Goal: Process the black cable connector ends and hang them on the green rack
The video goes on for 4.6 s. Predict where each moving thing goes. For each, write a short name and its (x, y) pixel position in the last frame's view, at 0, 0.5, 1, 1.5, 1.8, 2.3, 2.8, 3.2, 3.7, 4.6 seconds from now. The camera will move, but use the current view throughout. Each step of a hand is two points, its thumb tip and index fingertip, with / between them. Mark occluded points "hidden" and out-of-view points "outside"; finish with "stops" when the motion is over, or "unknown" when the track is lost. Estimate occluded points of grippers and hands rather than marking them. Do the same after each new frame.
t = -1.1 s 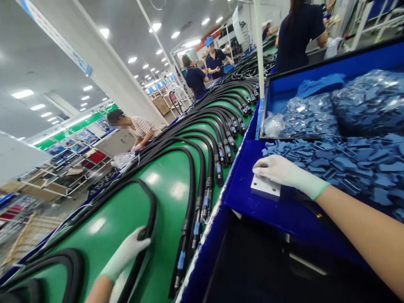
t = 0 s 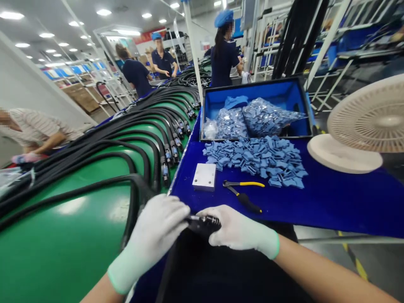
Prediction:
black cable with connector end: (188, 221) (171, 214) (178, 214) (189, 213) (190, 205) (200, 201) (212, 193) (211, 195) (185, 198) (186, 148)
yellow and black cutting pliers: (241, 190) (238, 189) (203, 193) (210, 196) (214, 192) (224, 188) (241, 188) stops
left hand: (181, 219)/(187, 207) (180, 193)/(184, 185) (184, 189)/(190, 181) (194, 187)/(198, 177) (199, 179)/(207, 172) (205, 175)/(205, 168) (215, 196)/(224, 189) (213, 200)/(220, 182) (180, 185)/(190, 184) (199, 149)/(196, 147)
right hand: (214, 244)/(196, 229) (240, 195)/(243, 198) (209, 205)/(189, 197) (213, 206)/(202, 205) (217, 204)/(205, 194) (232, 195)/(220, 187) (219, 205)/(217, 180) (216, 214)/(209, 181) (203, 218)/(202, 198) (228, 163)/(226, 161)

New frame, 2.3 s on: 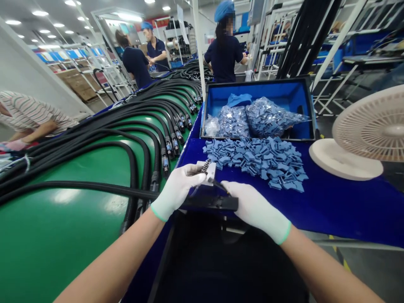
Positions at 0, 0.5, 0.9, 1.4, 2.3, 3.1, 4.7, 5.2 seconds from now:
black cable with connector end: (199, 203) (213, 195) (211, 198) (184, 200) (186, 146) (146, 159) (101, 249) (99, 266)
yellow and black cutting pliers: (222, 189) (239, 189) stops
small blue plastic clip: hidden hidden hidden hidden (227, 158) (159, 179) (100, 302) outside
left hand: (205, 176)/(205, 168) (214, 198)/(224, 191) (211, 202)/(220, 183) (177, 185)/(189, 184) (199, 148)/(197, 145) (154, 152)/(159, 154) (116, 241)/(116, 229) (125, 251)/(119, 234)
right hand: (231, 197)/(219, 188) (218, 207)/(217, 180) (215, 216)/(209, 181) (201, 221)/(201, 200) (228, 163)/(225, 161) (193, 174)/(197, 174) (195, 178)/(197, 176) unknown

